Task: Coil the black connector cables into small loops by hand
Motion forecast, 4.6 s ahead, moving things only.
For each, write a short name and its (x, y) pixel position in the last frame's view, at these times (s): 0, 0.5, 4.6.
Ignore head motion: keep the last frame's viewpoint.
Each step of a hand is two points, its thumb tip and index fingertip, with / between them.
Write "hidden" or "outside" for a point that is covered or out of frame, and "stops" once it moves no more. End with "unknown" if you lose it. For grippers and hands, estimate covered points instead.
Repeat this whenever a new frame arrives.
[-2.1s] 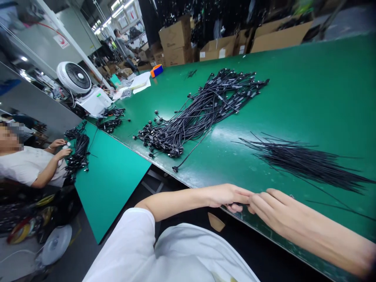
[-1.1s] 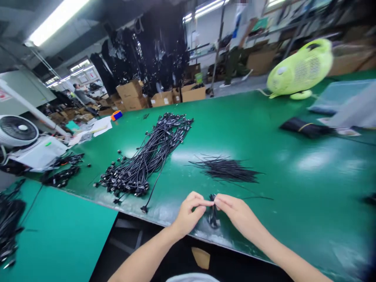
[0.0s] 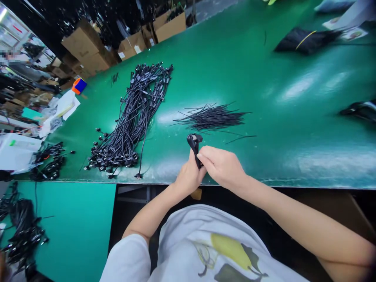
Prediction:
left hand: (207, 166)/(195, 146) (197, 159)/(194, 143) (170, 155)/(176, 156)
right hand: (198, 153)/(203, 160) (207, 157)/(206, 151) (190, 180)/(196, 180)

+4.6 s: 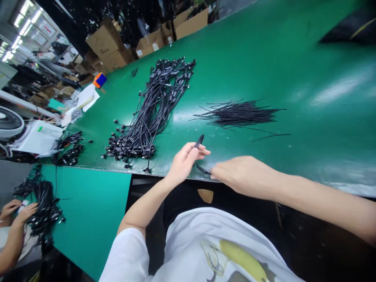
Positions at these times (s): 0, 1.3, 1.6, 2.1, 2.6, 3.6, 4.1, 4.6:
black connector cable: (200, 157) (209, 157) (219, 157) (227, 159) (229, 158) (230, 167) (222, 154) (229, 158)
black twist tie: (272, 136) (272, 136) (272, 136) (272, 136) (272, 136) (272, 136) (266, 139) (261, 142)
left hand: (196, 146)/(201, 148) (223, 173)/(214, 169) (227, 172)/(221, 164) (220, 154)/(235, 172) (232, 158)/(235, 168) (227, 174)/(222, 181) (228, 159)/(224, 165) (236, 159)/(233, 158)

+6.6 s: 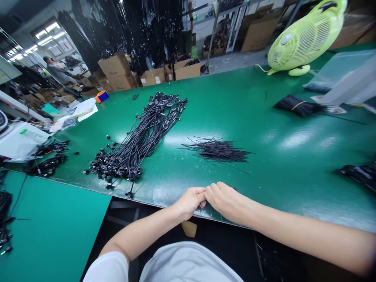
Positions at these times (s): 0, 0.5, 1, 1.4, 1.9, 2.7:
black connector cable: (203, 203) (204, 181) (210, 194) (204, 190) (207, 182) (223, 188)
left hand: (213, 196)/(206, 200) (207, 184)/(206, 180) (207, 194)/(210, 202) (204, 183)/(208, 188) (214, 189)/(213, 172) (221, 207)/(216, 198)
right hand: (216, 196)/(218, 198) (207, 177)/(210, 187) (210, 189)/(215, 201) (205, 187)/(209, 199) (206, 185)/(207, 193) (222, 185)/(221, 179)

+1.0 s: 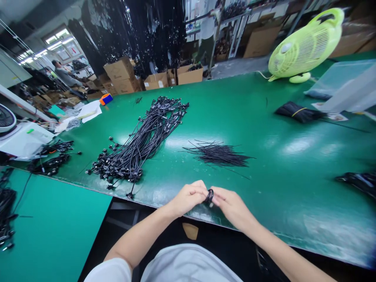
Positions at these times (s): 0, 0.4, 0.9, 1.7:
black connector cable: (209, 197) (203, 193) (206, 185) (222, 191)
left hand: (206, 197)/(209, 205) (203, 185)/(207, 191) (213, 192)/(212, 175) (219, 209)/(216, 201)
right hand: (209, 192)/(214, 204) (205, 189)/(208, 202) (205, 187)/(206, 196) (221, 189)/(220, 182)

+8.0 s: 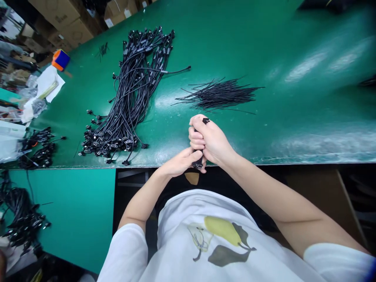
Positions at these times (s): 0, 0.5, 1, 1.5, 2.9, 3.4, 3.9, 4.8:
black connector cable: (199, 153) (203, 160) (204, 154) (215, 159) (198, 138) (210, 135) (212, 138) (194, 137)
black twist tie: (242, 111) (242, 111) (242, 111) (242, 111) hidden (200, 142) hidden hidden
left hand: (203, 151)/(203, 160) (196, 159)/(208, 169) (204, 151)/(213, 162) (213, 163)/(218, 171) (203, 143)/(202, 146) (215, 141)/(213, 141) (214, 146)/(206, 152) (203, 140)/(204, 136)
right hand: (192, 116)/(192, 125) (193, 127)/(195, 133) (206, 115)/(201, 132) (236, 118)/(217, 150) unknown

